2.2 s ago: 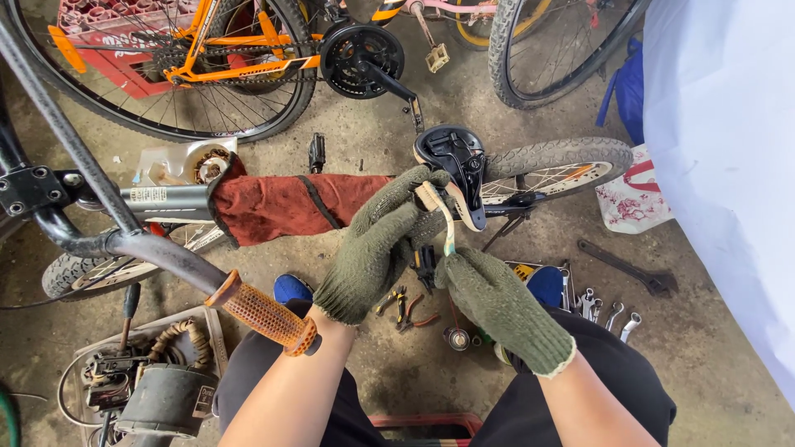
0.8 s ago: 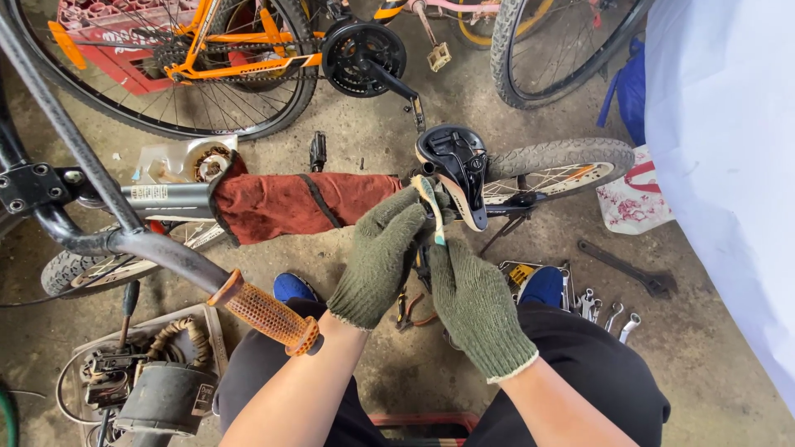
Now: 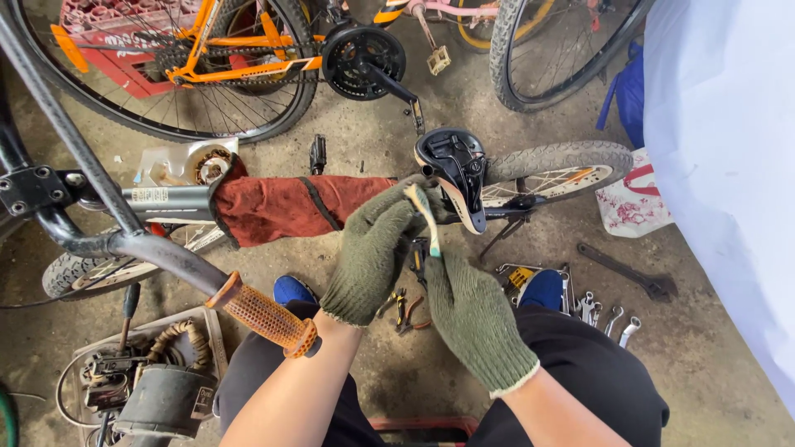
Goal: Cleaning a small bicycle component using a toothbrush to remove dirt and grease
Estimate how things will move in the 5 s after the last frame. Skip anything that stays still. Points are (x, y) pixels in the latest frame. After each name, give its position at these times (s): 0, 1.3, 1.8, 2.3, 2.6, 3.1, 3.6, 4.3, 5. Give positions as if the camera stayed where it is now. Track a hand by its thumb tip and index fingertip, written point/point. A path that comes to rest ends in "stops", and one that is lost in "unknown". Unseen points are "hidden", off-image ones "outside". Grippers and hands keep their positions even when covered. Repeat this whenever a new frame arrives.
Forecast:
white and teal toothbrush: (430, 220) (439, 216) (428, 230) (436, 215) (432, 213) (442, 220) (447, 212) (457, 211) (512, 172)
small black metal bicycle part: (416, 205) (426, 206) (410, 201) (424, 214) (418, 211) (407, 197) (412, 201) (413, 202) (464, 207)
left hand: (413, 212)/(420, 186) (416, 221)/(430, 198) (407, 216)/(420, 191) (422, 230)/(431, 208) (419, 223)/(424, 204) (393, 209)/(405, 185) (402, 209)/(414, 188) (405, 208)/(417, 180) (467, 231)/(455, 184)
right hand: (429, 271)/(435, 268) (434, 272)/(431, 278) (429, 286)/(429, 285) (434, 268)/(441, 256) (443, 260)/(451, 243) (456, 255)/(459, 235) (470, 240)/(475, 219) (474, 247)/(474, 226) (473, 220)/(472, 210)

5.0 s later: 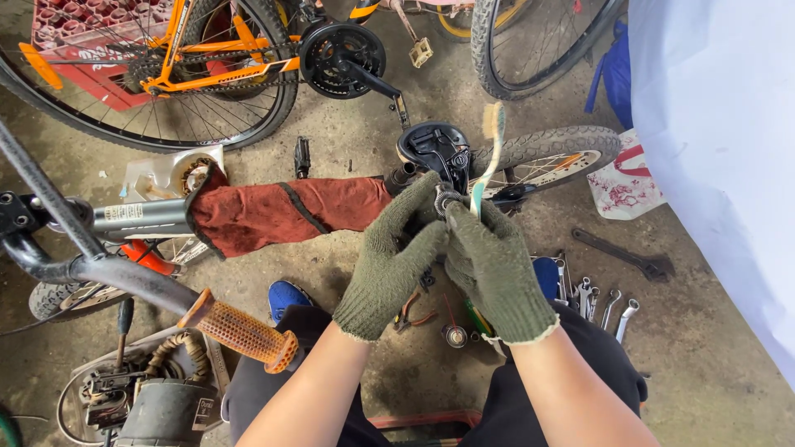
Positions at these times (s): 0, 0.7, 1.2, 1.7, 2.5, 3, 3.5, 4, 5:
white and teal toothbrush: (493, 163) (498, 165) (445, 191) (433, 212) (417, 213) (436, 198) (425, 203) (415, 223) (431, 193)
small black metal bicycle part: (446, 202) (448, 209) (415, 184) (403, 191) (403, 188) (410, 196) (403, 188) (400, 181) (408, 190)
left hand: (448, 227)/(434, 180) (456, 244)/(435, 178) (392, 190)/(390, 145) (383, 191)/(383, 146) (378, 189)/(386, 147) (387, 191)/(389, 148) (388, 190)/(388, 148) (392, 198)/(392, 153) (393, 198)/(387, 155)
right hand: (457, 215)/(455, 205) (472, 213)/(460, 242) (449, 248)/(440, 232) (446, 263)/(430, 256) (433, 268)/(423, 261) (436, 255)/(431, 245) (423, 252)/(421, 259) (418, 267)/(409, 272) (430, 247)/(423, 263)

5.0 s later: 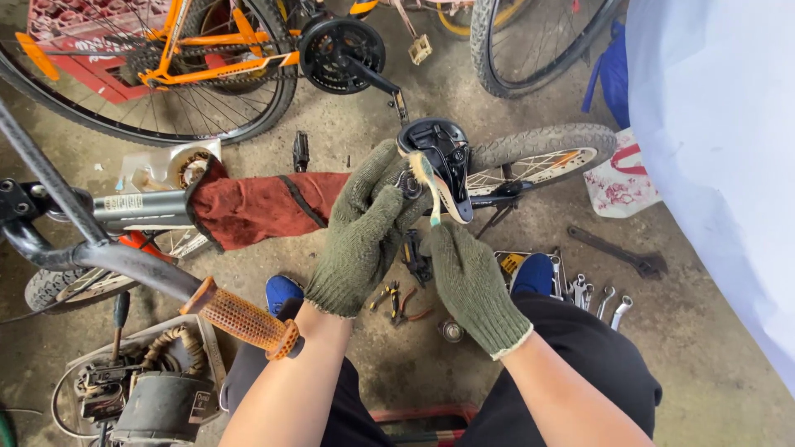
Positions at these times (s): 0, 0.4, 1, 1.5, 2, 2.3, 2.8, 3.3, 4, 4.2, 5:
white and teal toothbrush: (432, 189) (403, 222) (432, 202) (427, 205) (422, 216) (420, 216) (433, 190) (432, 217) (429, 207) (426, 220) (434, 205)
left hand: (395, 193)/(389, 150) (398, 201)/(389, 146) (400, 200)/(394, 152) (392, 196)/(385, 151) (396, 195)/(388, 151) (396, 192)/(385, 149) (402, 198)/(390, 153) (418, 212)/(399, 151) (406, 200)/(387, 146) stops
right hand: (432, 242)/(424, 258) (415, 268)/(407, 273) (432, 265)/(427, 243) (426, 256)/(421, 267) (421, 259)/(414, 277) (419, 260)/(411, 267) (426, 247)/(419, 256) (422, 271)/(411, 280) (429, 254)/(425, 275) (432, 257)/(427, 278) (442, 249)/(435, 247)

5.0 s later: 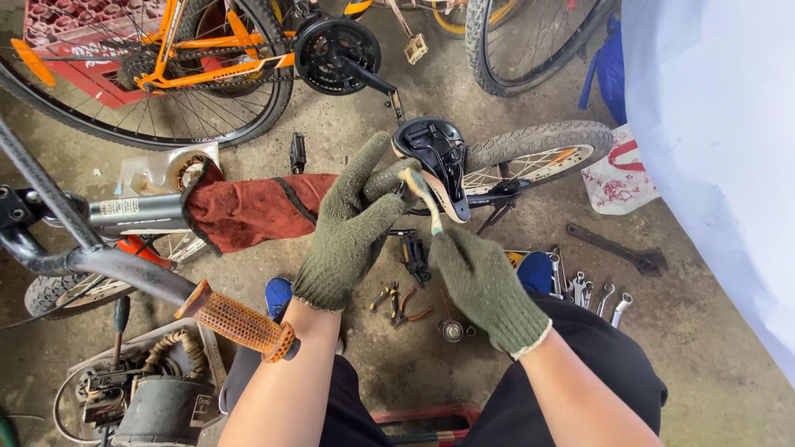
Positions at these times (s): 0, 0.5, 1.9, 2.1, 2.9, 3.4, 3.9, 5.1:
white and teal toothbrush: (430, 202) (429, 210) (431, 203) (446, 195) (514, 166) (421, 193) stops
small black metal bicycle part: (407, 190) (405, 193) (416, 198) (424, 203) (438, 190) (384, 167) (395, 171) (393, 168)
left hand: (397, 201)/(381, 141) (400, 205)/(387, 142) (403, 201)/(386, 150) (408, 199)/(391, 146) (429, 210)/(429, 184) (380, 174)/(384, 164) (395, 180)/(393, 173) (389, 179)/(390, 168)
right hand: (439, 246)/(432, 244) (439, 242)/(435, 264) (443, 257)/(438, 235) (438, 243)/(444, 225) (449, 209)/(451, 201) (419, 244)/(414, 235) (415, 257)/(412, 240) (416, 249)/(422, 226)

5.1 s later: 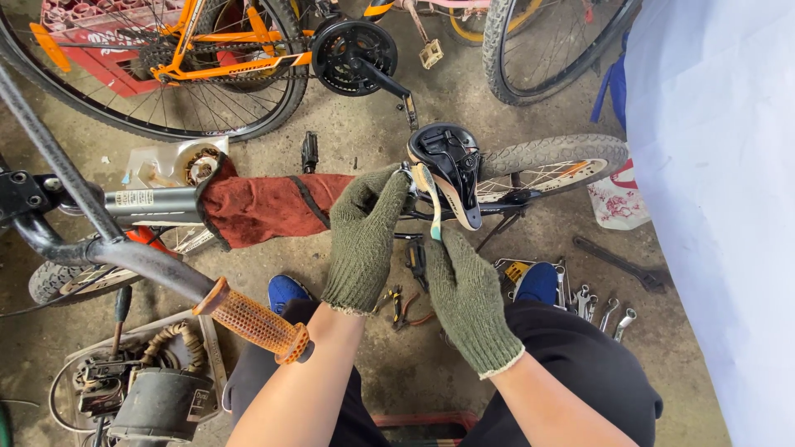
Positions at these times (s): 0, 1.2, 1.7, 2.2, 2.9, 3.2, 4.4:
small black metal bicycle part: (407, 174) (411, 177) (400, 169) (405, 180) (390, 164) (394, 167) (423, 192)
left hand: (404, 185)/(404, 173) (403, 186)/(405, 161) (393, 180)/(401, 152) (396, 186)/(395, 158) (380, 176)/(380, 149) (384, 177)/(384, 152) (411, 191)/(410, 163)
right hand: (425, 255)/(432, 233) (434, 242)/(437, 219) (433, 249)/(437, 228) (433, 247)/(437, 229) (431, 251)/(437, 244) (432, 249)/(439, 242) (445, 247)/(450, 226)

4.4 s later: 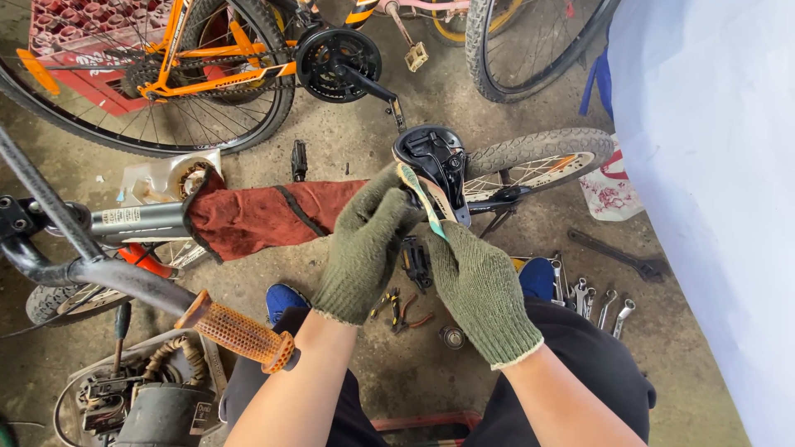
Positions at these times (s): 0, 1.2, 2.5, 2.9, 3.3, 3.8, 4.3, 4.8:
white and teal toothbrush: (425, 201) (422, 209) (422, 221) (424, 219) (427, 214) (422, 221) (435, 205) (418, 220)
small black metal bicycle part: (409, 195) (396, 183) (395, 185) (406, 203) (411, 201) (402, 197) (417, 197) (391, 186)
left hand: (396, 195)/(395, 168) (389, 192)/(388, 167) (387, 202)/(399, 169) (398, 215)/(410, 181) (410, 217)/(426, 185) (401, 207)/(411, 171) (413, 206)/(414, 173) (390, 197)/(392, 166)
right hand: (433, 248)/(438, 228) (427, 256)/(430, 236) (421, 274)/(421, 262) (416, 278)/(423, 269) (419, 274)/(417, 262) (417, 275)/(419, 269) (437, 266)/(435, 243) (425, 280)/(421, 256)

